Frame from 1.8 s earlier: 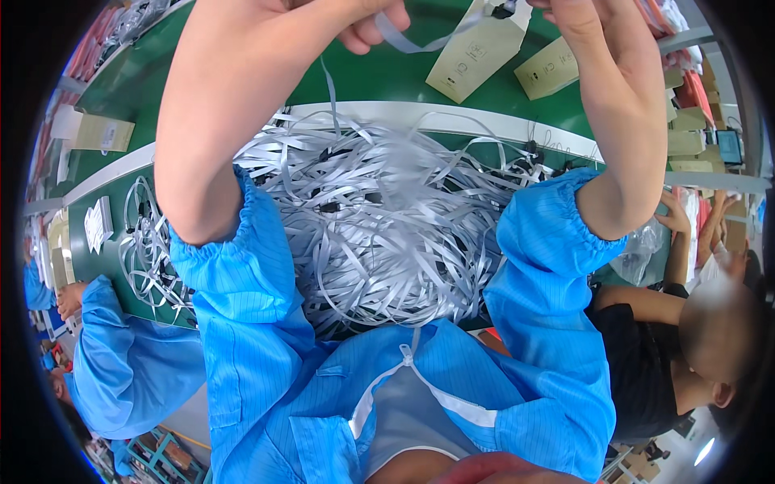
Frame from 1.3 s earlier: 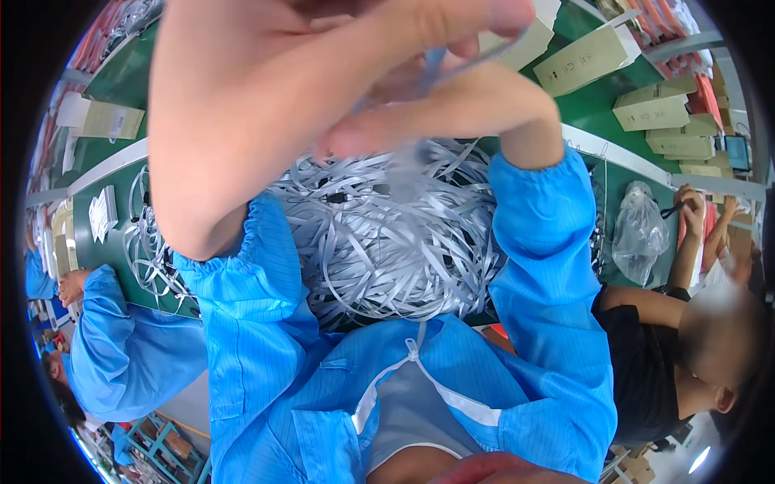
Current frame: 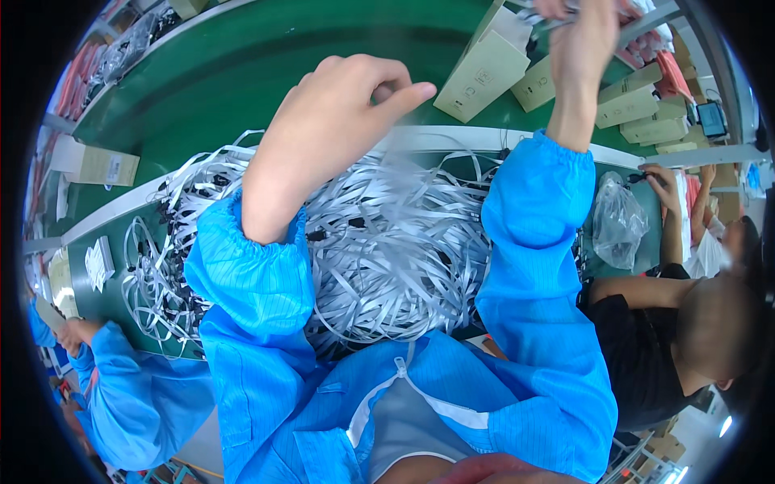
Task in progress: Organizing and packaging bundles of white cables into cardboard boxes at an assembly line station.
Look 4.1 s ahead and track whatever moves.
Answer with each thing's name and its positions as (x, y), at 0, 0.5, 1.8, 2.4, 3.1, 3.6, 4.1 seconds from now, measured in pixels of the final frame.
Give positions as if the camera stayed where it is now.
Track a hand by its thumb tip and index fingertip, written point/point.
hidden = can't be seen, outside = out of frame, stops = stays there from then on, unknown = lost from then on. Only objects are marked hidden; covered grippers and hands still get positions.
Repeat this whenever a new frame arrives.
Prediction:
white strap cable with black ends: (539, 15) (526, 26) (476, 50) (510, 34) hidden hidden hidden
beige cardboard box: (484, 67) (484, 67) (478, 48) (455, 51) (466, 36) (443, 27) (411, 29)
left hand: (427, 92)/(398, 97) (406, 108)/(380, 112) (450, 101)/(417, 49) (425, 84)/(404, 29) (458, 35)/outside outside (406, 40)/(384, 12)
right hand: outside outside/(534, 14) (463, 68)/outside (505, 103)/outside (525, 25)/outside outside outside

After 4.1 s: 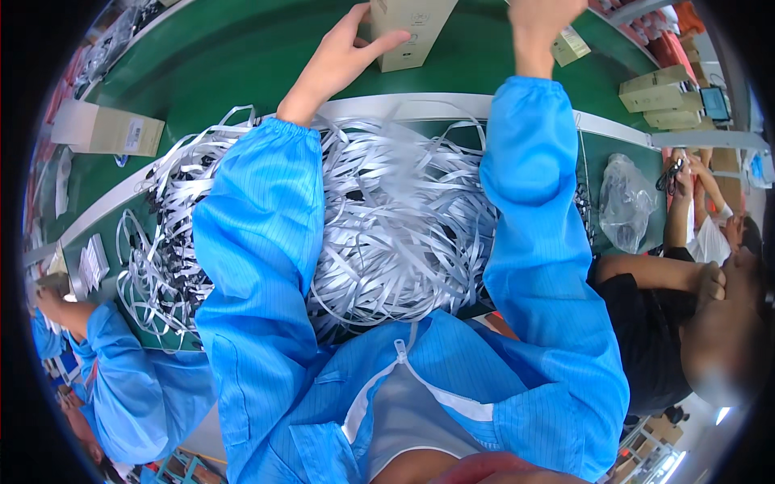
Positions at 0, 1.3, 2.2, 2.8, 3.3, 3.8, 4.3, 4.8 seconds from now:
beige cardboard box: (409, 30) (362, 52) (455, 40) (596, 55) (534, 44) (604, 72) stops
beige cardboard box: (569, 46) (533, 24) (675, 152) stops
left hand: (404, 41)/(383, 13) (389, 86)/(368, 61) (465, 72)/(433, 31) (570, 95)/(557, 38) (508, 97)/(496, 39) (524, 165)/(514, 131) (527, 155)/(520, 125) (508, 73)/(520, 74)
right hand: outside (506, 34)/(540, 16) (695, 124)/(671, 105) (736, 170)/(739, 158) (629, 144)/(631, 115) (732, 329)/(732, 329) (671, 404)/(644, 430) (492, 295)/(456, 259)

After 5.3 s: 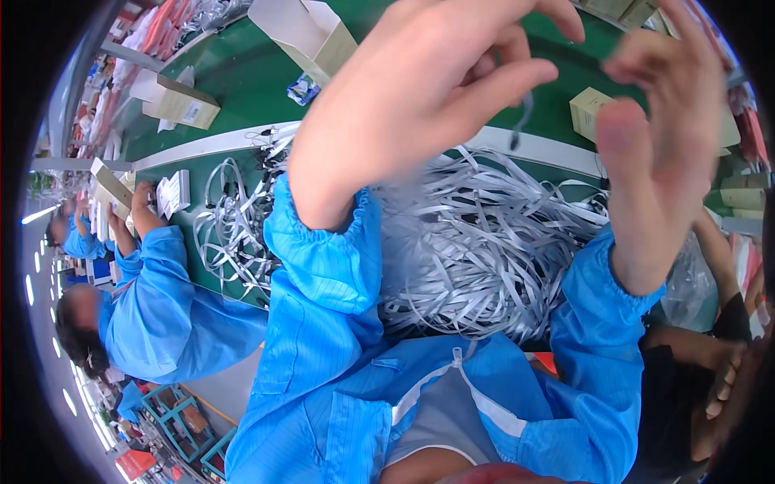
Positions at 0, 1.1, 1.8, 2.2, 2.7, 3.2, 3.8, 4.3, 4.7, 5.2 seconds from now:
beige cardboard box: (309, 39) (309, 39) (309, 39) (309, 39) (309, 39) (309, 39) (439, 54) (453, 86) (459, 95) (455, 60)
white strap cable with black ends: (523, 111) (334, 16) (460, 15) (443, 48) (470, 31) (488, 35) (497, 42) (453, 67) (456, 52) (463, 14)
left hand: (538, 68)/(556, 28) (144, 34)/(143, 31) (498, 31)/(529, 25) outside outside unknown
right hand: (549, 156)/(532, 117) (503, 122)/(459, 64) outside/(581, 4) (482, 52)/(493, 43) (462, 28)/(458, 20) outside (547, 4)/outside (479, 55)/(480, 27) (456, 44)/(446, 25) (495, 26)/(499, 23)

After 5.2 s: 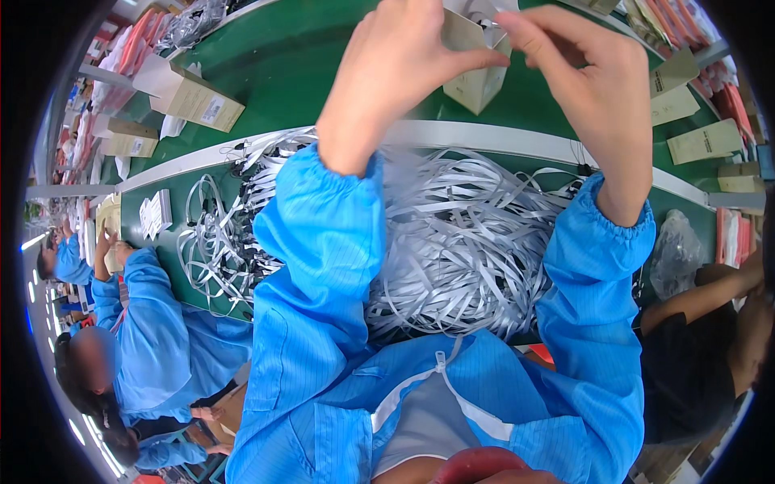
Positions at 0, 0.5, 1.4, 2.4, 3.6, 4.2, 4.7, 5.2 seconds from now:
left hand: (505, 53)/outside (501, 39)/outside (641, 261)/(562, 162) (471, 342)/(411, 286) (589, 342)/(557, 320) (590, 330)/(603, 338) (590, 407)/(598, 378) (555, 400)/(568, 369)
right hand: (517, 31)/(520, 29) (512, 44)/(514, 36) (496, 322)/(471, 249) (521, 293)/(491, 240) (522, 243)/(488, 190) (582, 200)/(549, 142) (578, 408)/(682, 231) (634, 420)/(696, 297)

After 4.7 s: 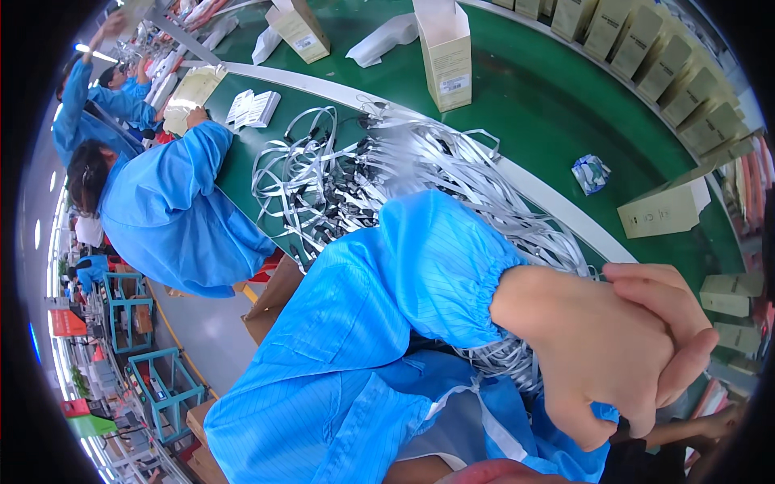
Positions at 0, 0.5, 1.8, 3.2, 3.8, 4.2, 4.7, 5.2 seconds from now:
beige cardboard box: (444, 54) (444, 54) (444, 54) (444, 54) (444, 54) (444, 54) (521, 96) (573, 134)
white strap cable with black ends: hidden hidden hidden (645, 186) (633, 145) (638, 159) (625, 172) (615, 224)
left hand: (613, 437)/(623, 418) (573, 438)/(586, 420) (543, 209)/(549, 203) (678, 209)/(677, 124) (638, 76)/(667, 118) (663, 74)/(679, 144) (691, 120)/(651, 59) (573, 131)/(573, 35)
right hand: (619, 424)/(710, 322) (646, 448)/(712, 348) (624, 227)/(637, 207) (642, 179)/(639, 178) (646, 183)/(647, 173) (670, 163)/(678, 136) (660, 196)/(667, 162) (661, 234)/(661, 214)

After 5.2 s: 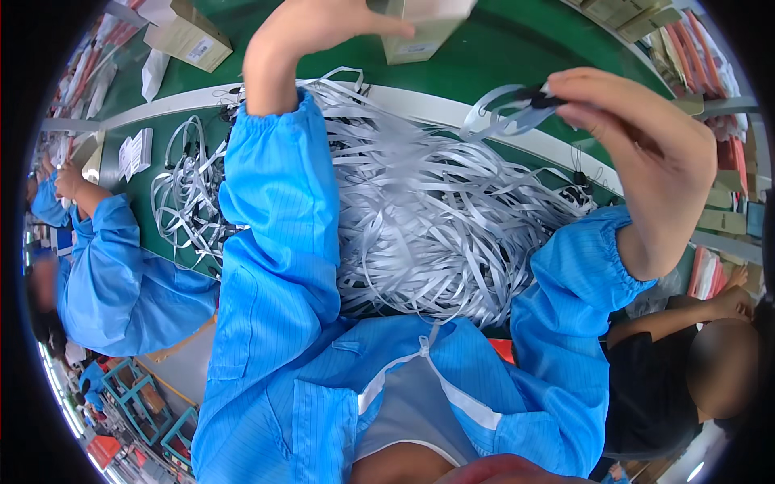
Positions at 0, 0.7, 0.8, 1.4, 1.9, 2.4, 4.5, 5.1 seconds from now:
beige cardboard box: (424, 27) (502, 78) (502, 74) (508, 58) (505, 69) stops
white strap cable with black ends: (511, 109) (521, 70) (498, 74) (479, 47) hidden hidden hidden hidden
left hand: (428, 25)/outside (455, 99)/(503, 15) (451, 102)/(501, 19) (449, 66)/(495, 16) (530, 70)/outside (432, 123)/(435, 98) unknown
right hand: (583, 104)/(572, 79) (549, 78)/(545, 42) (546, 82)/(543, 46) (534, 195)/(557, 181) (540, 140)/(554, 132) (552, 123)/(560, 112) (552, 56)/(517, 51) (570, 33)/(570, 43)

